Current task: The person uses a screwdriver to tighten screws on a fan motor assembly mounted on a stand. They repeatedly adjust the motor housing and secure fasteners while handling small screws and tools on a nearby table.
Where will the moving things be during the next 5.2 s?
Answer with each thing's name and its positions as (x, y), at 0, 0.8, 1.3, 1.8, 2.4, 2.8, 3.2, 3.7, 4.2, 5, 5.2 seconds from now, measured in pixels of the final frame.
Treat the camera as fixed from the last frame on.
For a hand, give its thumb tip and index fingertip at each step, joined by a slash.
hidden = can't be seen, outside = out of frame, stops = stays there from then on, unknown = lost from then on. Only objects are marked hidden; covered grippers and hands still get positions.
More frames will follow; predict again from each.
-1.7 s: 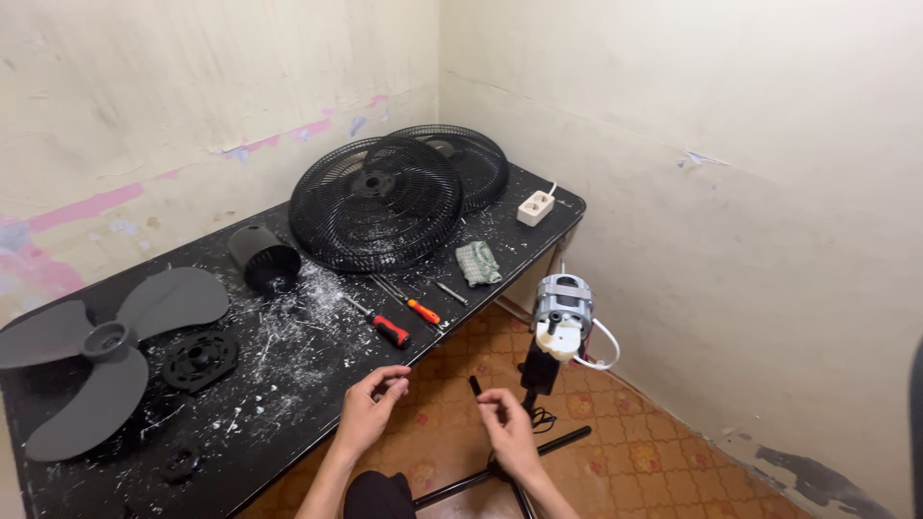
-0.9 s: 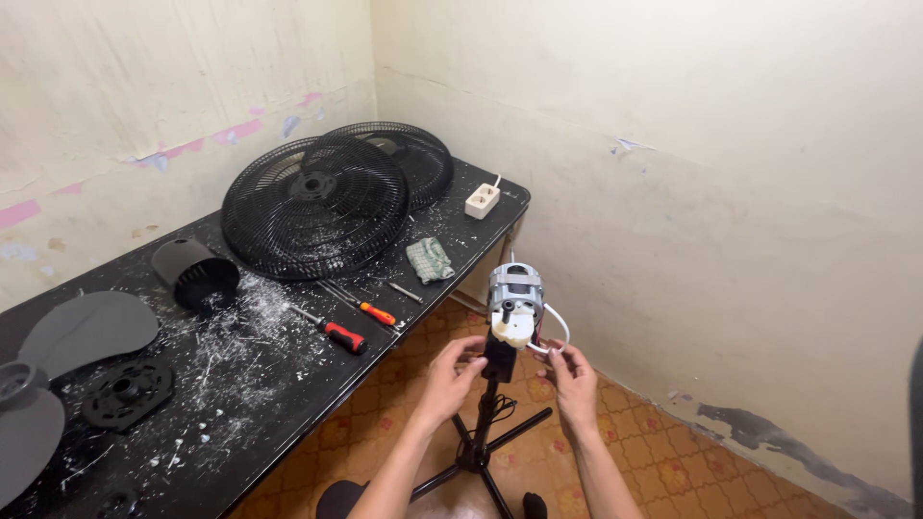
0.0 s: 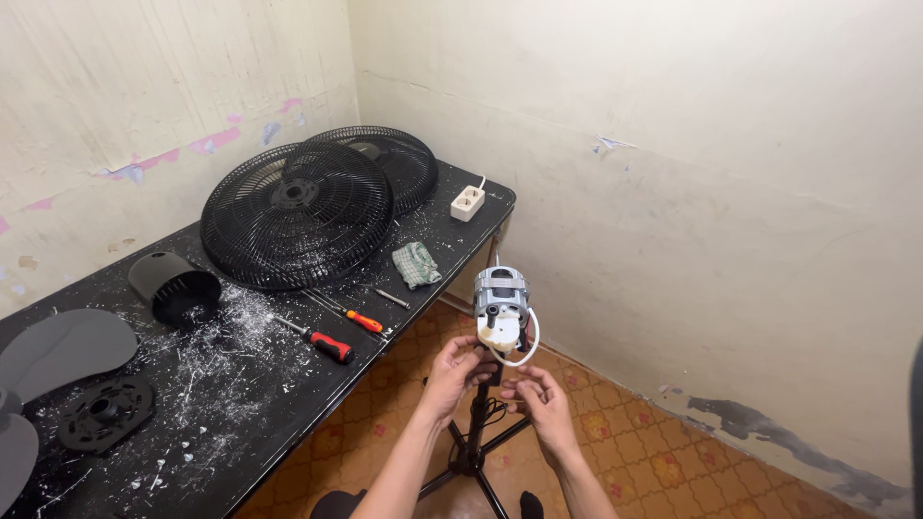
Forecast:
white looped cable: (537, 337) (548, 337) (548, 337) (543, 338) (540, 342) (537, 339) (539, 332) (550, 331) (557, 335) stops
left hand: (479, 349)/(480, 340) (466, 364)/(453, 345) (514, 357)/(526, 337) (515, 356)/(522, 330) (516, 359)/(528, 331) (526, 372)/(527, 334) (517, 359)/(528, 334) (515, 365)/(531, 337) (438, 375)/(456, 358) outside/(78, 503) outside/(87, 498)
right hand: (523, 381)/(519, 369) (554, 360)/(552, 344) (535, 347)/(524, 329) (542, 354)/(522, 335) (535, 344)/(529, 337) (538, 339)/(530, 344) (530, 351)/(524, 344) (546, 343)/(529, 340) (496, 393)/(494, 388) (287, 443)/(276, 428) (234, 465)/(221, 448)

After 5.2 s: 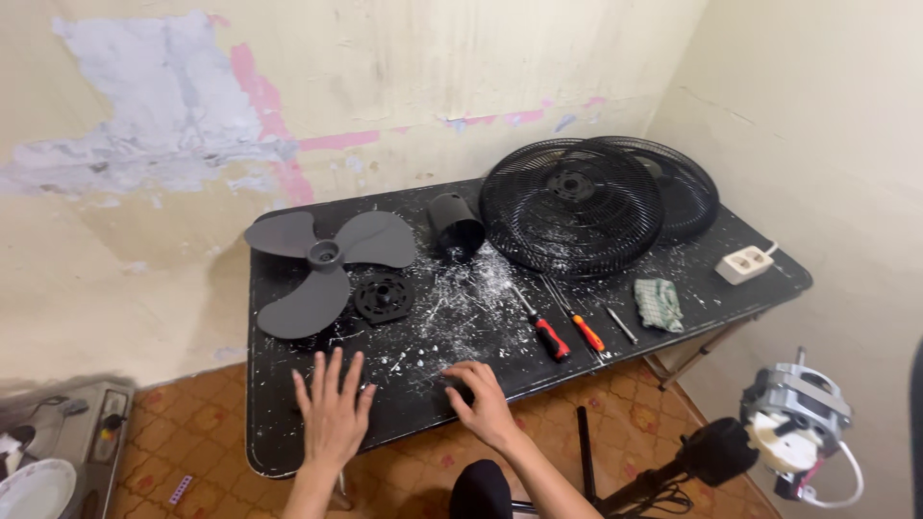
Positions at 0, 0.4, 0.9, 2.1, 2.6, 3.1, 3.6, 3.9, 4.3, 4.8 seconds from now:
small silver screw: hidden hidden hidden hidden (697, 475) (713, 495) outside outside (610, 459) (524, 396)
left hand: (372, 388)/(359, 353) (383, 397)/(370, 357) (386, 399)/(365, 356) (488, 357)/(531, 328) (646, 398)/(730, 397) (667, 418)/(762, 423) (709, 468)/(811, 492) (692, 461)/(785, 484) (577, 394)/(650, 395) (487, 346)/(549, 333)
right hand: (450, 391)/(447, 373) (427, 388)/(429, 364) (393, 378)/(395, 360) (591, 392)/(587, 387) (699, 484)/(707, 471) outside/(733, 501) outside outside (684, 490)/(681, 486) (577, 340)/(579, 322)

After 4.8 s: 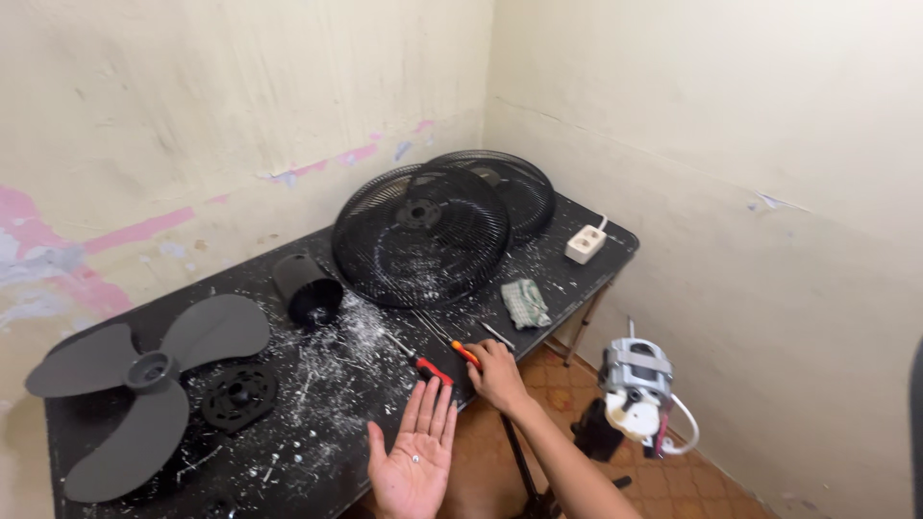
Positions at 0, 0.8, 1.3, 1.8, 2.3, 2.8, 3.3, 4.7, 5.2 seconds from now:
orange and red screwdriver: (464, 352) (513, 385) (566, 501) (640, 502) (685, 511) (688, 518) outside outside outside
small silver screw: (415, 458) (441, 443) (533, 496) (639, 478) (695, 482) (665, 491) (649, 489) (676, 490) (701, 497)
left hand: (366, 418)/(424, 382) (399, 399)/(451, 369) (494, 426)/(557, 406) (564, 454)/(602, 442) outside/(666, 514) (615, 468)/(622, 457) (628, 476)/(638, 474) (653, 484)/(670, 489) (638, 451)/(613, 427)
right hand: (469, 365)/(466, 347) (509, 397)/(504, 388) (546, 509)/(547, 484) (607, 495)/(603, 489) (662, 512)/(647, 508) (683, 518)/(669, 513) outside/(685, 503) outside/(697, 495) outside/(715, 504)

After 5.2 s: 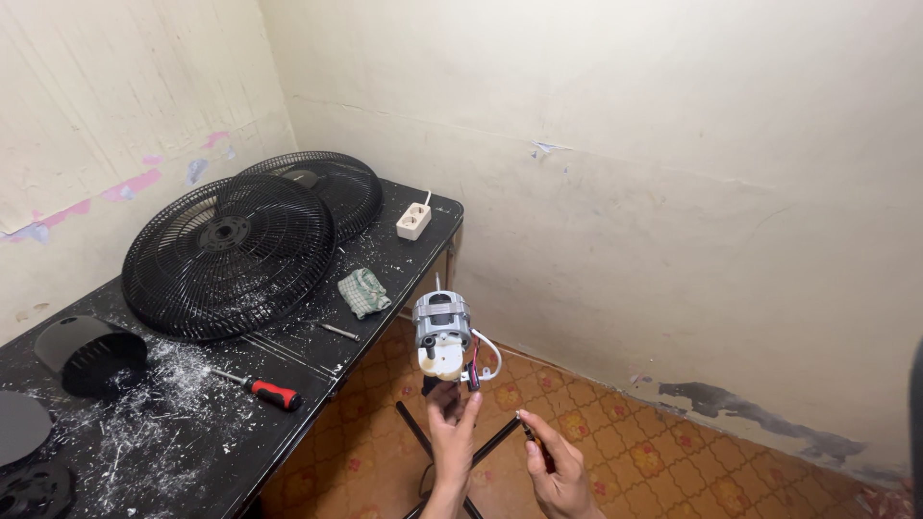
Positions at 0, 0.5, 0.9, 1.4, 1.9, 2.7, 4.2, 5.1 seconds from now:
orange and red screwdriver: (537, 443) (532, 439) (526, 412) (512, 397) (513, 390) (519, 372) (528, 346) (517, 323)
small silver screw: (518, 414) (512, 408) (501, 384) (481, 381) (481, 383) (482, 380) (483, 369) hidden
small black capacitor with wires: (473, 381) (472, 376) (473, 376) (467, 386) (469, 388) (475, 386) (479, 377) (481, 354)
white looped cable: (498, 355) (497, 353) (494, 356) (496, 356) (496, 356) (496, 353) (495, 348) (492, 337)
left hand: (472, 395)/(451, 383) (472, 385)/(465, 378) (472, 388)/(463, 381) (471, 401)/(461, 395) (479, 399)/(471, 380) (479, 390)/(482, 376) (473, 391)/(475, 368) (468, 369)/(488, 348)
right hand: (530, 445)/(528, 415) (524, 439)/(516, 409) (517, 413)/(508, 382) (505, 404)/(484, 377) (515, 400)/(485, 379) (511, 386)/(503, 369) (532, 345)/(541, 313) (516, 325)/(535, 290)

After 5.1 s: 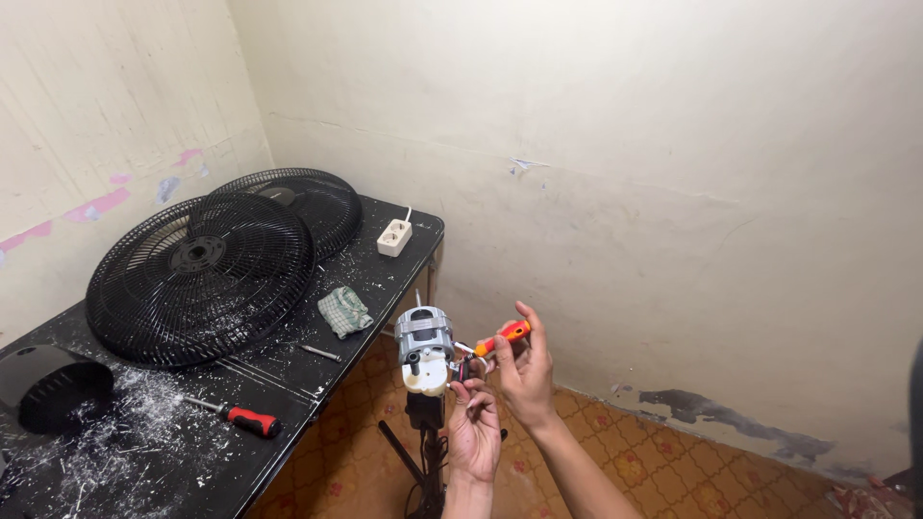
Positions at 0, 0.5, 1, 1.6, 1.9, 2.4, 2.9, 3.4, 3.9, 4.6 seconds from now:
orange and red screwdriver: (499, 339) (483, 332) (465, 333) (433, 327) (431, 326) (436, 335) (441, 337) (442, 343) stops
small black capacitor with wires: (463, 371) (453, 369) (446, 373) (442, 373) (442, 376) (443, 380) stops
left hand: (450, 386)/(470, 363) (448, 382)/(460, 365) (441, 384)/(458, 361) (441, 383)/(457, 360) (440, 384)/(459, 360) (443, 389)/(465, 364) (450, 389)/(463, 369) (452, 390)/(459, 373) (438, 415)/(440, 414) (446, 402)/(434, 357)
right hand: (498, 341)/(517, 305) (481, 334)/(497, 297) (463, 336)/(474, 296) (432, 336)/(425, 295) (423, 334)/(418, 300) (425, 333)/(418, 305) (436, 333)/(423, 308) (445, 336)/(426, 312) (445, 342)/(432, 318) (452, 335)/(437, 312)

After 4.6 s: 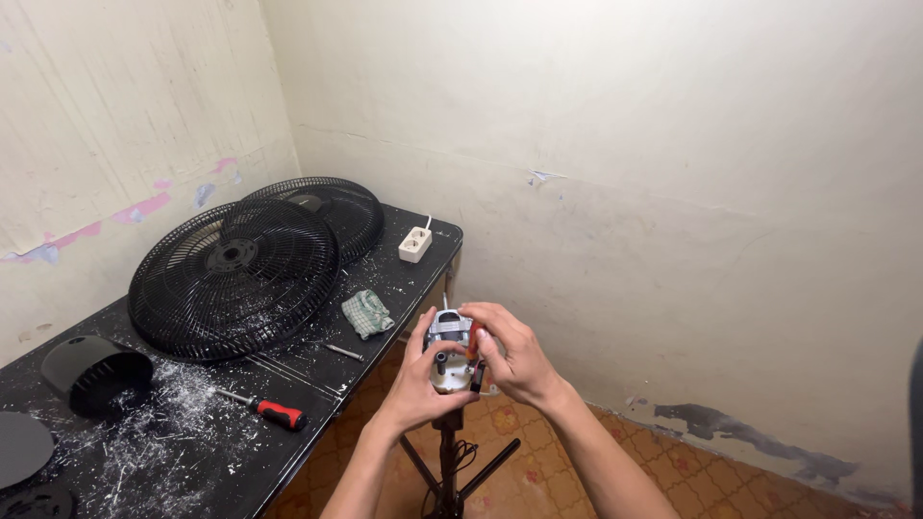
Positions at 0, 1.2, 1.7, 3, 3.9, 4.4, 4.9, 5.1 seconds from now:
left hand: (471, 398)/(461, 355) (470, 391)/(449, 353) (469, 401)/(456, 350) (473, 352)/(466, 340) (473, 348)/(467, 336) (470, 347)/(466, 336) (476, 347)/(470, 334) (481, 371)/(454, 318)
right hand: (480, 332)/(466, 309) (468, 337)/(462, 310) (460, 348)/(459, 322) (485, 362)/(470, 355) (493, 366)/(473, 348) (494, 376)/(487, 358) (485, 326)/(460, 303) (486, 325)/(465, 307)

